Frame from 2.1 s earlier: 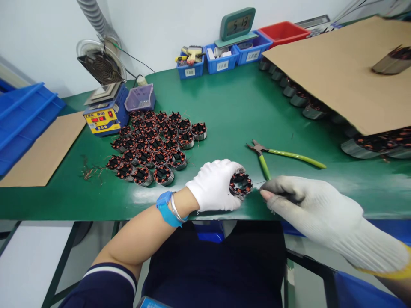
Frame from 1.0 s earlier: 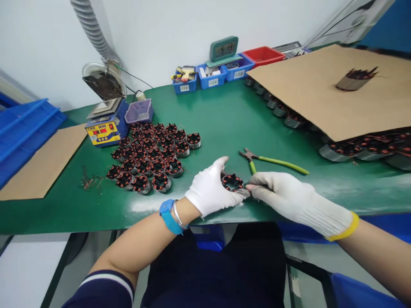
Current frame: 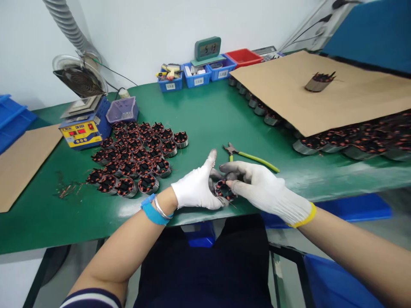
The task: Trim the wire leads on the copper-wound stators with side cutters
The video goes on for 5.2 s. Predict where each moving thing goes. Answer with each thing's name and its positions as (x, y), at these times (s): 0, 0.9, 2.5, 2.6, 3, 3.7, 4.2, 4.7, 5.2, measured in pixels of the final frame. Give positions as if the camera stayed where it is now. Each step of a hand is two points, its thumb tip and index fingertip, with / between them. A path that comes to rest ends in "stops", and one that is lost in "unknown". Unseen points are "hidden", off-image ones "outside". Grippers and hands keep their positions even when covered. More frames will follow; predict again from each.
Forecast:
copper-wound stator: (224, 190) (217, 188) (199, 157) (200, 156) (202, 159) (186, 151) (200, 164) (222, 186) (221, 184)
green-handled side cutters: (237, 155) (237, 155) hidden hidden (289, 153) stops
left hand: (228, 204)/(214, 148) (222, 201)/(214, 186) (212, 158)/(200, 145) (214, 157)/(200, 145) (215, 160)/(203, 147) (204, 146)/(188, 138) (219, 166)/(205, 149) (234, 195)/(221, 181) (230, 197)/(218, 180)
right hand: (230, 183)/(217, 168) (223, 196)/(220, 182) unknown

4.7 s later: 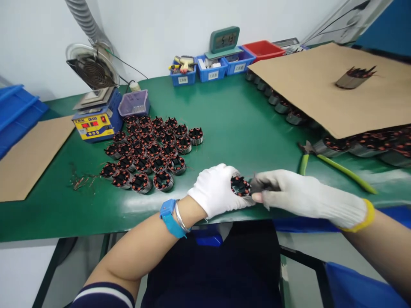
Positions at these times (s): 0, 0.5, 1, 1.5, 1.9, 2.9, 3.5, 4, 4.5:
copper-wound stator: (240, 187) (238, 185) (236, 186) (239, 192) (242, 193) (239, 193) (247, 176) (251, 187) (252, 199)
left hand: (254, 197)/(238, 181) (249, 199)/(235, 180) (251, 205)/(240, 179) (245, 197)/(243, 189) (244, 194)/(241, 192) (250, 209)/(248, 173) (252, 183)/(245, 162) (248, 163)/(251, 194) (268, 215)/(238, 204)

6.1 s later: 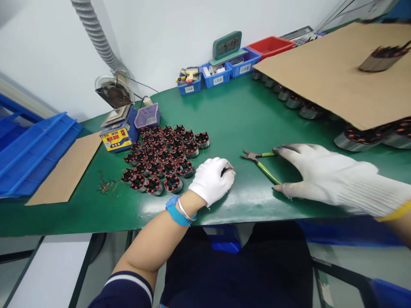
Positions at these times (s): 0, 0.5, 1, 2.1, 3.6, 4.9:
copper-wound stator: (225, 172) (229, 173) (229, 173) (229, 173) (230, 174) (287, 115)
green-handled side cutters: (262, 160) (271, 164) (263, 192) (257, 189) (259, 190) (271, 170)
left hand: (229, 169)/(229, 172) (230, 169)/(233, 172) (232, 170)/(233, 173) (234, 172)/(235, 173) (235, 172)/(237, 172) (225, 160)/(219, 144)
right hand: (272, 179)/(274, 150) (276, 169)/(273, 160) (256, 202)/(248, 199) (250, 198)/(239, 184) (248, 201)/(241, 182) (276, 123)/(279, 113)

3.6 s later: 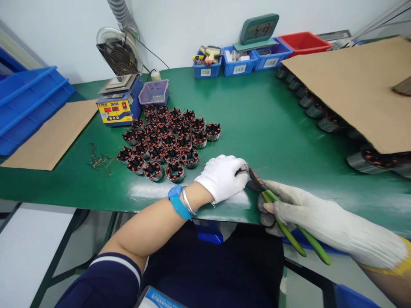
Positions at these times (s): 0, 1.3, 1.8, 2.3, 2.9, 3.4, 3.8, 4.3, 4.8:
copper-wound stator: (241, 173) (315, 123) (378, 116) outside stops
green-handled side cutters: (267, 194) (278, 176) (278, 176) (292, 164) stops
copper-wound stator: (199, 139) hidden (193, 141) (247, 170) (256, 189) (251, 184) (251, 187) (254, 190) (247, 191)
left hand: (242, 171)/(244, 172) (237, 157)/(233, 139) (210, 147)/(204, 141) (245, 179)/(245, 171) (266, 208)/(258, 163) (269, 192)/(247, 153) (263, 197)/(250, 152) (264, 204)/(248, 145) (251, 204)/(254, 158)
right hand: (257, 203)/(245, 182) (300, 128)/(304, 118) unknown

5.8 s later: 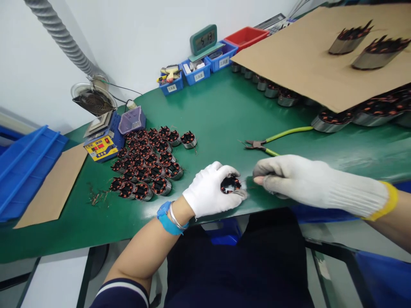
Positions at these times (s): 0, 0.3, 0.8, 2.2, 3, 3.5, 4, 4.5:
copper-wound stator: (231, 184) (230, 184) (231, 186) (235, 186) (239, 187) stops
left hand: (244, 193)/(237, 176) (242, 193)/(236, 178) (238, 191)/(237, 181) (241, 189)/(241, 181) (243, 187)/(242, 182) (242, 188)/(243, 184) (242, 186)/(240, 183) (243, 206)/(241, 183)
right hand: (254, 174)/(259, 178) (245, 180)/(247, 175) (242, 180)/(259, 191) (249, 180)/(259, 189) (235, 194)/(250, 193) (252, 171)/(252, 180) (235, 198)/(248, 196) (232, 197)/(249, 198)

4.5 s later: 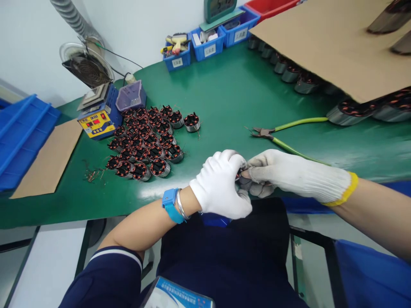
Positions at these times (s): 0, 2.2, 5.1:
green-handled side cutters: (274, 134) (274, 134) (248, 171)
copper-wound stator: (241, 175) (239, 171) (221, 157)
right hand: (234, 182)/(251, 185) (255, 178)/(270, 189) (249, 180)/(247, 185)

